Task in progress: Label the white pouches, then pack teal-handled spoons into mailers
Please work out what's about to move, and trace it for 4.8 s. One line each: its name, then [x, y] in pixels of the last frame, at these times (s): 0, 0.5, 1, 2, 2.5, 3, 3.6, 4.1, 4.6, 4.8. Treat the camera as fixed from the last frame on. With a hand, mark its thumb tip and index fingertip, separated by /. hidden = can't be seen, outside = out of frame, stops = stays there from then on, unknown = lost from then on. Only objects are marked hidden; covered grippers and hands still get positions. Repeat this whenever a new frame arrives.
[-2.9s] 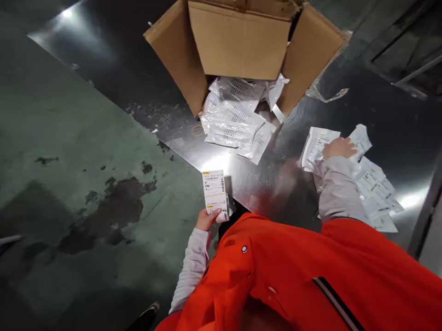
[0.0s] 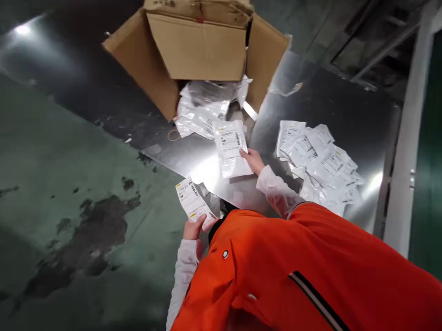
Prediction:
strip of shipping labels: [195, 203] [204, 193] [224, 180] [228, 190] [236, 184] [227, 204] [217, 195] [214, 189] [210, 177] [202, 182]
white plastic pouch: [233, 149] [321, 147] [324, 148] hidden hidden hidden hidden hidden hidden hidden
white plastic pouch: [235, 144] [235, 144] [235, 144] [235, 165] [233, 166] [233, 171] [237, 166] [320, 139] [317, 150] [317, 150]
white plastic pouch: [206, 120] [206, 120] [206, 120] [206, 120] [206, 120] [206, 120] [206, 120] [206, 120] [206, 138] [211, 156]
left hand: [206, 215]/[202, 212] [211, 206]/[208, 205] [231, 197]/[227, 195] [227, 187]/[223, 189] [240, 188]/[236, 188] [231, 216]/[226, 217] [220, 210]/[218, 208] [221, 205]/[217, 202] [220, 187]/[217, 189] [213, 191]/[211, 192]
right hand: [237, 148]/[238, 153] [317, 150]/[330, 146] [258, 177]/[260, 168] [233, 180]/[229, 178] [235, 165]/[237, 166] [231, 163]/[231, 151] [232, 169]/[238, 165] [322, 140]/[331, 142] [220, 160]/[216, 149] [215, 176]/[213, 167]

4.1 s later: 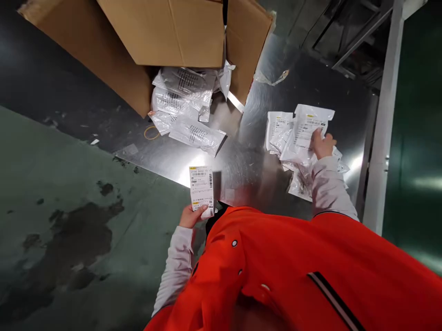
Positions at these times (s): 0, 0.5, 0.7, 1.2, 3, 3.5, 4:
strip of shipping labels: [202, 190] [196, 179] [188, 184] [207, 195] [190, 206] [191, 198] [180, 213]
white plastic pouch: [307, 131] [304, 142] [304, 142] [304, 142] [304, 142] hidden hidden
white plastic pouch: [198, 135] [188, 135] [197, 155] [194, 165] [202, 159] [299, 135] hidden
left hand: [211, 207]/[206, 203] [207, 189]/[205, 189] [201, 193]/[199, 194] [206, 195]/[204, 194] [200, 219]/[196, 218] [199, 209]/[197, 209] [188, 216]/[189, 219]
right hand: [309, 132]/[318, 134] [206, 157]/[201, 146] [202, 175]/[200, 165] [203, 197]/[204, 190] [202, 136]/[203, 139] [296, 107]/[300, 100] [178, 92]/[180, 78]

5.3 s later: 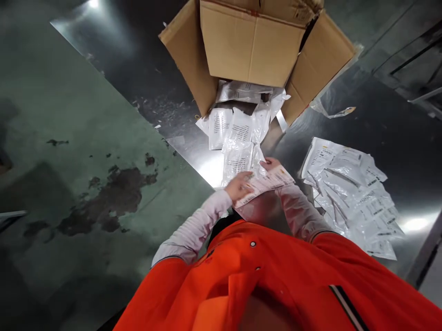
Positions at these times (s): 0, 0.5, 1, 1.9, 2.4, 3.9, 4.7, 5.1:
strip of shipping labels: [262, 184] [261, 199] [268, 216] [231, 220] [249, 199] [226, 220] [232, 190] [236, 198]
white plastic pouch: [258, 161] [260, 173] [262, 187] [265, 181] [267, 182] [263, 181] [313, 142] [313, 142]
left hand: [252, 189]/[251, 185] [259, 200]/[262, 198] [254, 219]/[255, 221] [235, 208]/[232, 201] [248, 214]/[243, 201] [229, 237]/[224, 234] [237, 206]/[233, 202] [237, 193]/[232, 194]

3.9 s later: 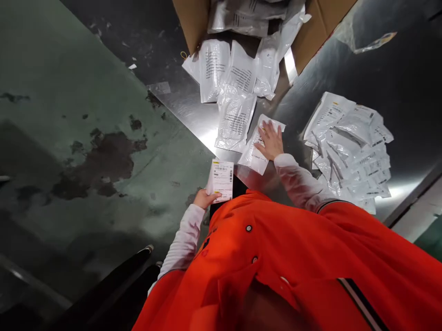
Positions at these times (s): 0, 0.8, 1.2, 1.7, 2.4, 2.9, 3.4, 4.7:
strip of shipping labels: [221, 181] [228, 147] [232, 156] [230, 146] [213, 174] [220, 163] [241, 148] [228, 135]
white plastic pouch: [261, 144] [323, 99] stops
white plastic pouch: [235, 120] [235, 120] [235, 120] [235, 120] [234, 122] [337, 129] [362, 131] hidden
white plastic pouch: [241, 73] [241, 73] [241, 73] [241, 73] [241, 73] [241, 73] [241, 73] [238, 88]
left hand: [223, 196]/[218, 194] [233, 164]/[228, 161] [233, 151]/[228, 153] [237, 162]/[232, 160] [220, 181]/[216, 182] [224, 175]/[220, 171] [242, 169]/[239, 161] [231, 142]/[227, 143]

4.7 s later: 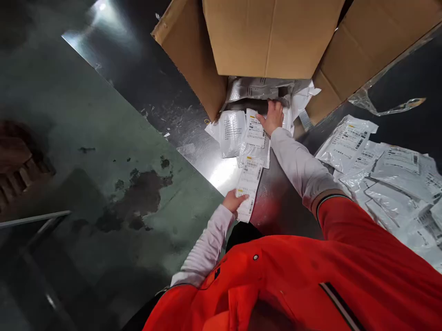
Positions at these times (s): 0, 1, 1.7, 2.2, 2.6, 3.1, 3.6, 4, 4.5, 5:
strip of shipping labels: [249, 187] [247, 207] [239, 208] [241, 207] [251, 205] [269, 215] [264, 207] [260, 193] [241, 219] [246, 212]
white plastic pouch: [255, 140] [318, 166] outside stops
white plastic pouch: [287, 118] [287, 118] [281, 120] [278, 178] [278, 178] [278, 178] [278, 178] [278, 178] [276, 182] [272, 187]
left hand: [252, 196]/[247, 193] [250, 225]/[244, 217] [241, 226]/[237, 220] [244, 226]/[240, 217] [256, 232]/[252, 222] [275, 205]/[261, 212] [270, 199]/[256, 202] [252, 210]/[251, 204] [237, 235]/[235, 227] [243, 232]/[242, 224]
right hand: [255, 113]/[264, 104] [337, 172]/[330, 171] [270, 139]/[266, 134] [262, 203]/[260, 199] [260, 222]/[250, 201] [270, 207]/[271, 203] [269, 196]/[273, 195] [286, 160]/[289, 159] [262, 176]/[264, 162] [280, 176]/[290, 163]

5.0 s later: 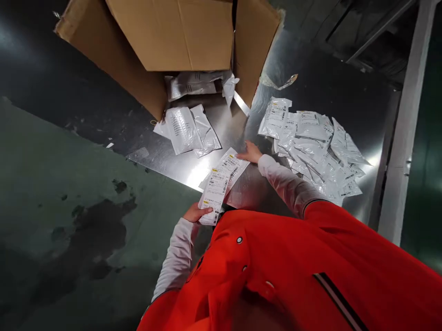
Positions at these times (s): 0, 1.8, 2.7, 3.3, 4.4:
strip of shipping labels: [213, 195] [199, 177] [212, 189] [210, 186] [208, 196]
white plastic pouch: [182, 129] [219, 164] [206, 158] stops
white plastic pouch: [205, 131] [230, 178] [224, 161] stops
left hand: [214, 212]/[213, 208] [207, 188]/[203, 186] [213, 193]/[209, 186] [211, 178]/[206, 186] [209, 216]/[208, 213]
right hand: [236, 158]/[241, 145] [217, 142]/[222, 150] [210, 194]/[212, 191] [208, 175]/[209, 175] unknown

